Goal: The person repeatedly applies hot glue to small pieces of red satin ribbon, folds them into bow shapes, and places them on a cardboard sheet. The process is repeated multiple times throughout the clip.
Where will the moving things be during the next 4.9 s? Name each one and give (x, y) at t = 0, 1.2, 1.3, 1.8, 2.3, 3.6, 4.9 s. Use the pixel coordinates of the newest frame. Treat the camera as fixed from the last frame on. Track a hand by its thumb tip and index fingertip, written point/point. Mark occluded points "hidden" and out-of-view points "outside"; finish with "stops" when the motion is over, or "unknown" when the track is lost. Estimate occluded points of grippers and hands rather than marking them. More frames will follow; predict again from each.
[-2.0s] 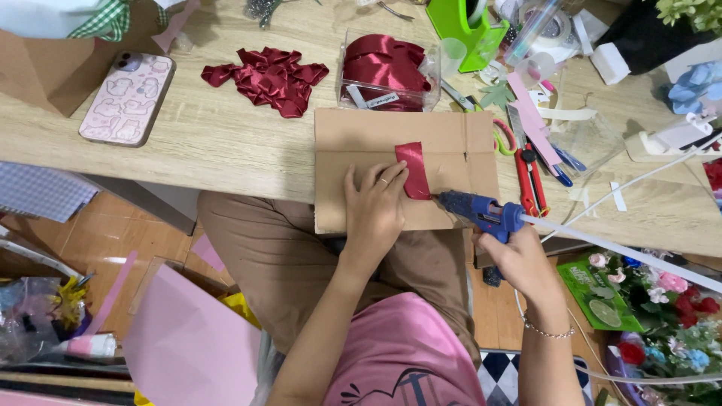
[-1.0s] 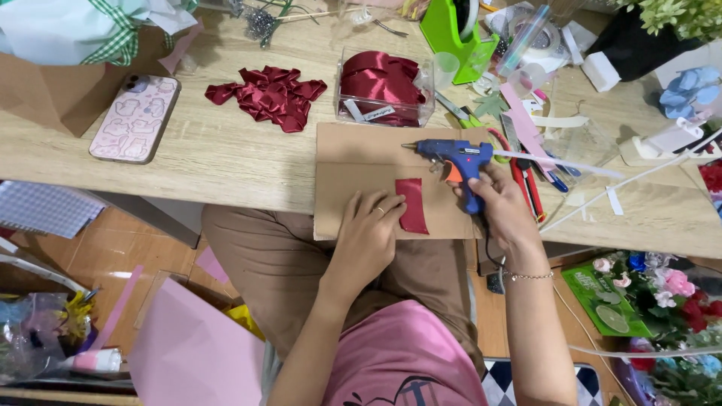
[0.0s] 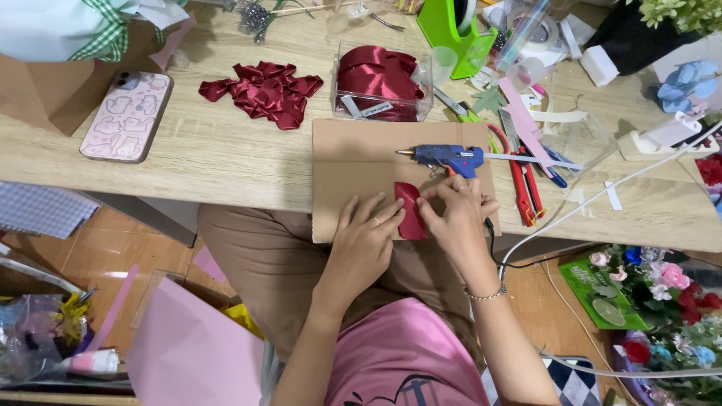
red satin ribbon piece: (408, 211) (426, 248) (425, 250) (425, 257) (424, 268) (407, 242) (341, 176)
left hand: (387, 234)/(407, 213) (422, 234)/(427, 230) (425, 236)/(428, 229) (420, 234)/(420, 239) (421, 237)/(426, 242) (412, 227)/(414, 226) (328, 189)/(318, 207)
right hand: (419, 202)/(423, 202) (439, 223)/(434, 229) (433, 226)/(433, 232) (465, 219)/(427, 219) (432, 246)/(426, 225) (442, 237)/(443, 227) (354, 170)/(345, 144)

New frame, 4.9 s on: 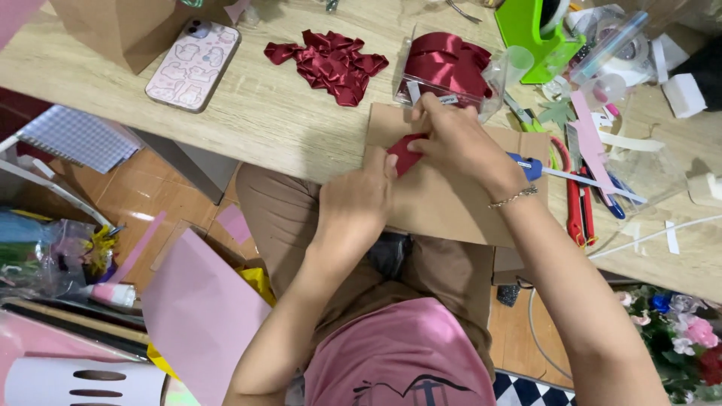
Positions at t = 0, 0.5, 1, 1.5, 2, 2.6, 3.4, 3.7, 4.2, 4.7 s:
left hand: (395, 163)/(378, 180) (392, 149)/(379, 168) (428, 169)/(411, 183) (441, 179)/(424, 184) (463, 197)/(441, 213) (472, 250)/(468, 252) (513, 235)/(492, 239) (503, 224)/(483, 226) (501, 227)/(482, 232) (491, 262)/(487, 275)
right hand: (414, 151)/(411, 123) (387, 207)/(393, 198) (415, 201)/(423, 193) (439, 192)/(436, 196) (558, 189)/(532, 208) (491, 272)/(497, 265) (502, 282)/(496, 263) (496, 272)/(497, 235) (502, 275)/(484, 237) (486, 236)/(463, 194)

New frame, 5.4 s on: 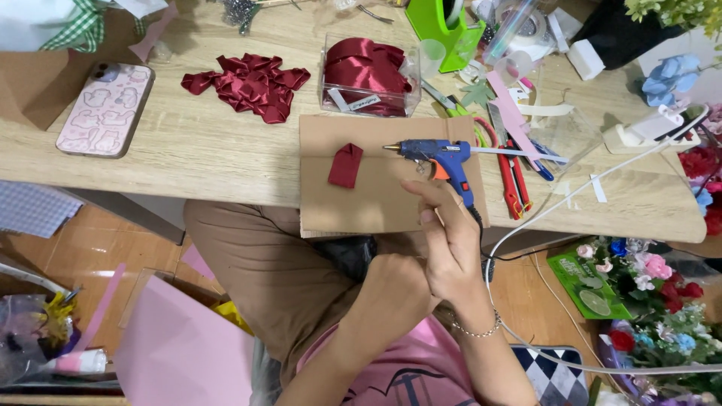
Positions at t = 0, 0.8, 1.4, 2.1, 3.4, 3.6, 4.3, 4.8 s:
red satin ribbon piece: (345, 166) (345, 166) (345, 166) (345, 166) (345, 166) (345, 167) (429, 163) (456, 205)
left hand: (435, 282)/(421, 291) (413, 287)/(418, 299) (421, 291)/(424, 305) (237, 277)/(238, 286) (348, 142)/(342, 138) (349, 148)/(344, 136) (402, 175)/(388, 174) (450, 212)/(440, 198)
right hand: (429, 209)/(405, 185) (409, 236)/(388, 213) (426, 227)/(405, 206) (516, 219)/(515, 189) (502, 188)/(485, 205) (487, 185)/(478, 202) (455, 213)/(451, 198) (459, 212)/(465, 205)

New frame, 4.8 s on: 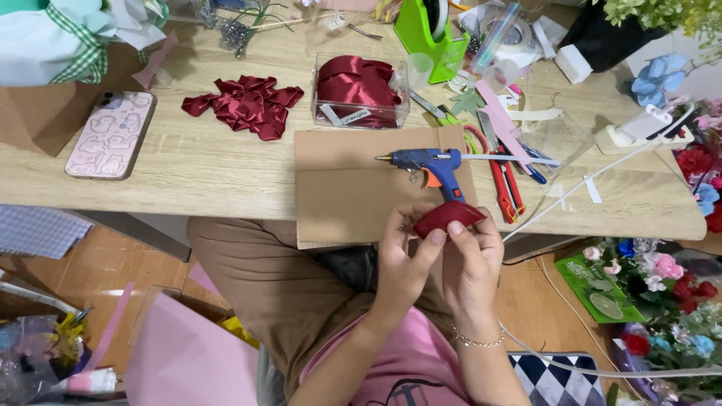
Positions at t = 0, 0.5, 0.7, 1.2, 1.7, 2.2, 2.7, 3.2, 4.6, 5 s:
red satin ribbon piece: (448, 218) (454, 230) (455, 235) (447, 239) (460, 250) (449, 246) (430, 251) (465, 236) (217, 129) (212, 140)
left hand: (442, 225)/(433, 211) (450, 227)/(452, 231) (452, 232)/(453, 232) (442, 230)/(436, 235) (451, 245)/(455, 241) (454, 245)/(452, 239) (444, 242)/(442, 245) (451, 241)/(445, 238) (192, 115)/(203, 116) (254, 61)/(255, 76)
right hand: (452, 224)/(459, 216) (468, 221)/(470, 223) (464, 225)/(464, 223) (478, 244)/(462, 212) (474, 230)/(471, 229) (467, 238)/(456, 234) (451, 239)/(448, 230) (489, 218)/(480, 224) (565, 210)/(542, 240) (533, 210)/(531, 214)

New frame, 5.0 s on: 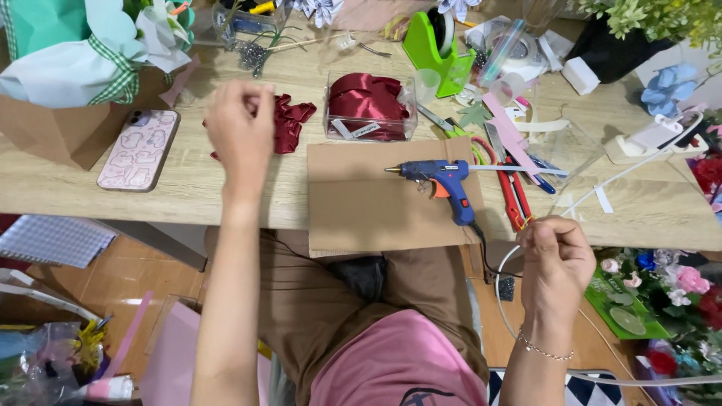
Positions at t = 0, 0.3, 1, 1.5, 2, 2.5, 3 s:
red satin ribbon piece: hidden hidden hidden (379, 148) (382, 224) stops
left hand: (267, 86)/(268, 99) (363, 104)/(357, 103) (359, 110)/(356, 104) (377, 136)/(384, 121) (358, 208)/(359, 194) (372, 236)/(374, 224) (374, 243)/(375, 226)
right hand: (542, 228)/(540, 231) (553, 234)/(548, 229) (533, 229)/(535, 217) (543, 229)/(555, 220) (530, 240)/(532, 235) (507, 234)/(496, 234) (454, 208)/(465, 204)

